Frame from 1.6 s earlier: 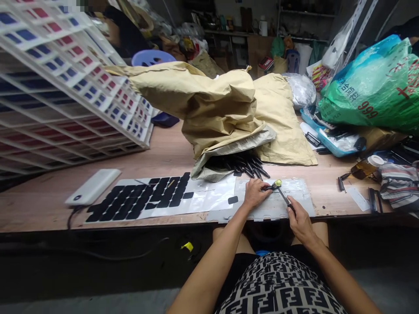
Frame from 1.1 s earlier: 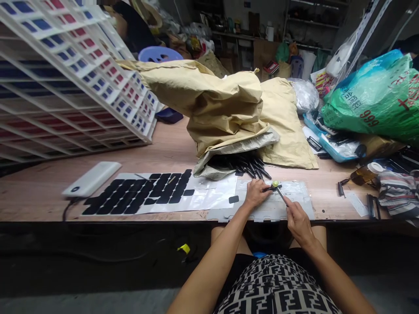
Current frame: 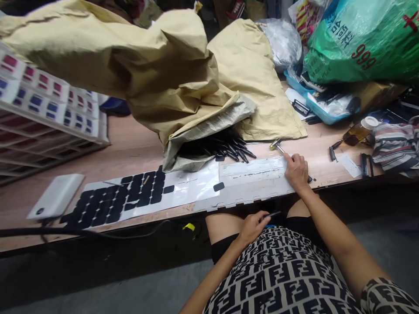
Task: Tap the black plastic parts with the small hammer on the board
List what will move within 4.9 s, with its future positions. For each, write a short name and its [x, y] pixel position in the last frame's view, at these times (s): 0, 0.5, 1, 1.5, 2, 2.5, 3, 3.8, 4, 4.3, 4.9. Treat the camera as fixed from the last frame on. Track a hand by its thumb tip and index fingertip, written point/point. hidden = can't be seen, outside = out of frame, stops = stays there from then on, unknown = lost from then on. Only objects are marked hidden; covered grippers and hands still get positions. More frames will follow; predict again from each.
small hammer with yellow tip: [286, 156] [287, 156] [286, 156] [287, 155] [269, 172] [271, 170] [286, 149] [286, 151] [285, 150] [286, 150] [285, 154]
black plastic part: hidden hidden [244, 153] [258, 168] [256, 166] [256, 167] [256, 164] [269, 215] hidden hidden hidden
black plastic part: hidden hidden [253, 149] [253, 149] [253, 149] [253, 149] [253, 149] [253, 149] [253, 149] [254, 152] [257, 166]
left hand: [267, 216]/[269, 217] [277, 211]/[276, 215] [247, 157]/[244, 160] [259, 169]/[258, 167] [260, 168]/[258, 166] [259, 167]/[259, 165] [258, 166]/[257, 166] [274, 217]/[274, 212] [259, 168]/[261, 163] [252, 156]/[254, 154] [255, 170]/[255, 166]
right hand: [289, 163]/[284, 153] [290, 163]/[285, 154] [290, 163]/[286, 154] [292, 164]/[287, 153] [277, 182]/[270, 172] [281, 178]/[274, 168] [291, 156]/[287, 148] [290, 157]/[287, 150] [290, 157]/[287, 150] [290, 158]/[287, 150] [290, 162]/[285, 153]

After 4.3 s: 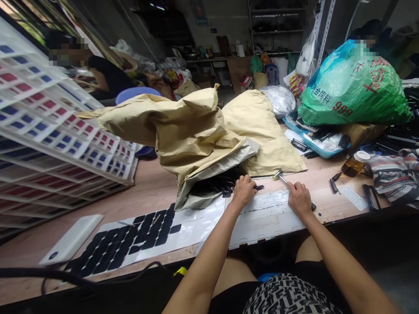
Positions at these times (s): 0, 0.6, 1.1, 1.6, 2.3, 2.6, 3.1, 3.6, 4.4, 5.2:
small hammer with yellow tip: [287, 183] [286, 187] [268, 204] [266, 205] [270, 203] [283, 178] [285, 178] [285, 179] [286, 180] [268, 202]
black plastic part: [257, 188] [260, 202] [258, 201] [258, 199] [260, 199] [260, 199] [281, 256] hidden hidden hidden
black plastic part: hidden hidden hidden hidden hidden hidden hidden hidden [247, 198] [259, 198]
left hand: [255, 191]/[257, 189] [258, 206]/[259, 201] [258, 204]/[258, 198] [260, 202]/[258, 198] [260, 201]/[259, 198] [260, 202]/[259, 199] [276, 253]/[276, 247] unknown
right hand: [292, 191]/[288, 183] [291, 196]/[286, 187] [276, 213]/[271, 205] [273, 214]/[269, 205] [278, 211]/[273, 203] [288, 186]/[285, 180] [289, 184]/[286, 177] [289, 184]/[287, 177] [289, 185]/[287, 179] [277, 209]/[270, 201]

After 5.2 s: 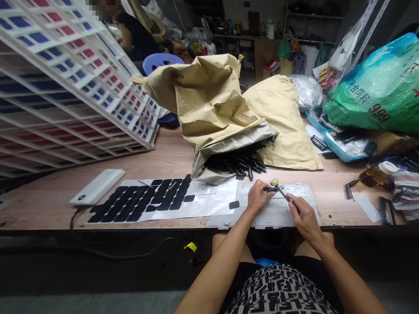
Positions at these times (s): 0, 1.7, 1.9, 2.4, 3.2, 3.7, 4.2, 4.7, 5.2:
small hammer with yellow tip: [283, 194] [301, 176] [299, 175] [301, 177] [280, 198] [288, 194] [300, 169] stops
black plastic part: hidden hidden hidden [258, 181] [271, 191] [272, 191] [270, 188] [274, 251] hidden
left hand: [273, 192]/[272, 189] [277, 252]/[274, 246] [278, 221]/[276, 220] [259, 185]/[258, 185] [271, 194]/[271, 192] [271, 193]/[271, 192] [269, 189]/[270, 188] [275, 253]/[271, 254] [266, 174]/[264, 180]
right hand: [291, 204]/[285, 195] [302, 178]/[302, 175] [301, 179]/[302, 175] [302, 180]/[302, 179] [287, 206]/[281, 197] [294, 200]/[289, 193] [301, 175]/[301, 168] stops

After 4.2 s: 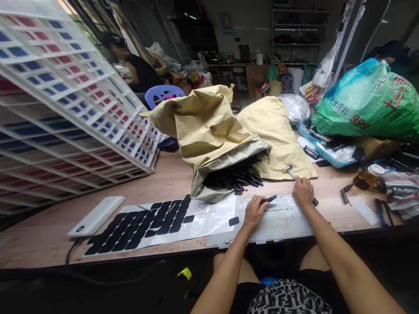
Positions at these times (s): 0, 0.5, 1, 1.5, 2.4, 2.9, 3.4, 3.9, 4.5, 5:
small hammer with yellow tip: [295, 179] [295, 182] [295, 180] [294, 182] [283, 205] [283, 209] [297, 177] stops
black plastic part: [268, 200] [278, 266] hidden hidden hidden hidden hidden hidden hidden hidden
black plastic part: hidden hidden hidden [257, 187] [270, 203] [268, 204] [269, 205] [282, 270] hidden hidden
left hand: [267, 202]/[268, 200] [279, 269]/[276, 270] [263, 187]/[261, 193] [256, 186]/[254, 187] [271, 207]/[270, 203] [271, 206]/[270, 203] [270, 206]/[269, 204] [284, 271]/[283, 268] [268, 195]/[264, 201] [264, 197]/[262, 197]
right hand: [297, 184]/[296, 178] [296, 185]/[296, 179] [296, 185]/[296, 179] [296, 186]/[296, 179] [289, 215]/[283, 205] [291, 217]/[284, 207] [299, 180]/[296, 173] [297, 182]/[297, 174] stops

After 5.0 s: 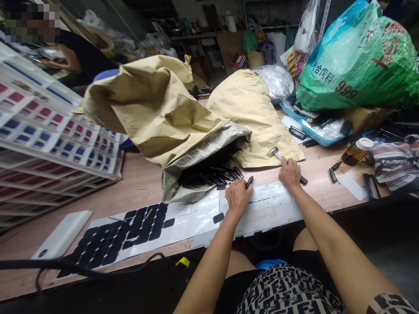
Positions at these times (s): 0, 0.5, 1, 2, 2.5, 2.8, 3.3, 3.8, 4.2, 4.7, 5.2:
small hammer with yellow tip: [283, 162] [285, 161] [270, 199] [285, 159] [286, 160] [287, 161] [284, 158] [286, 158] [287, 159] [285, 161] [269, 196]
black plastic part: [249, 182] [260, 192] [259, 191] [259, 192] [270, 251] hidden hidden hidden hidden hidden hidden
black plastic part: hidden hidden hidden hidden hidden hidden hidden [239, 169] [258, 187] stops
left hand: [250, 185]/[248, 186] [261, 194]/[259, 191] [261, 193]/[260, 191] [260, 194]/[259, 193] [273, 251]/[272, 254] unknown
right hand: [284, 166]/[283, 157] [286, 165]/[284, 158] [277, 206]/[269, 193] [287, 163]/[285, 153] [285, 164]/[285, 155] [286, 164]/[286, 155] [285, 160]/[285, 152] [285, 161]/[285, 152] [285, 161]/[285, 153] [286, 165]/[283, 158] [278, 202]/[269, 193]

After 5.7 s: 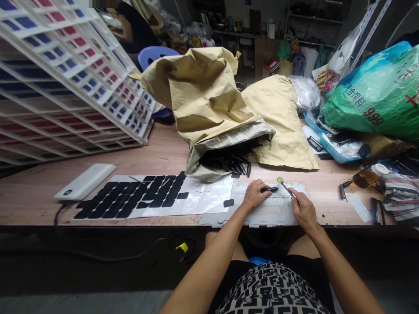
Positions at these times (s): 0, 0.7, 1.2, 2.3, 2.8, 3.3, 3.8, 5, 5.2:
small hammer with yellow tip: [290, 193] [298, 165] [299, 166] [299, 166] [300, 167] [280, 193] [281, 195] [297, 163] [297, 163]
black plastic part: [269, 189] [269, 190] [262, 242] hidden hidden hidden hidden hidden hidden
black plastic part: [249, 170] [249, 170] [249, 170] [263, 181] [268, 190] [268, 188] [268, 188] [275, 249] hidden
left hand: [270, 192]/[271, 189] [270, 191]/[270, 189] [266, 243]/[265, 246] [264, 182]/[263, 180] [269, 192]/[269, 187] [270, 191]/[269, 188] [270, 191]/[269, 188] [275, 250]/[276, 246] [267, 237]/[264, 239]
right hand: [294, 197]/[289, 187] [300, 170]/[298, 164] [298, 171]/[299, 163] [297, 171]/[298, 164] [300, 169]/[299, 162] [282, 200]/[279, 190] [284, 202]/[280, 192] [297, 168]/[298, 160] [297, 168]/[298, 160]

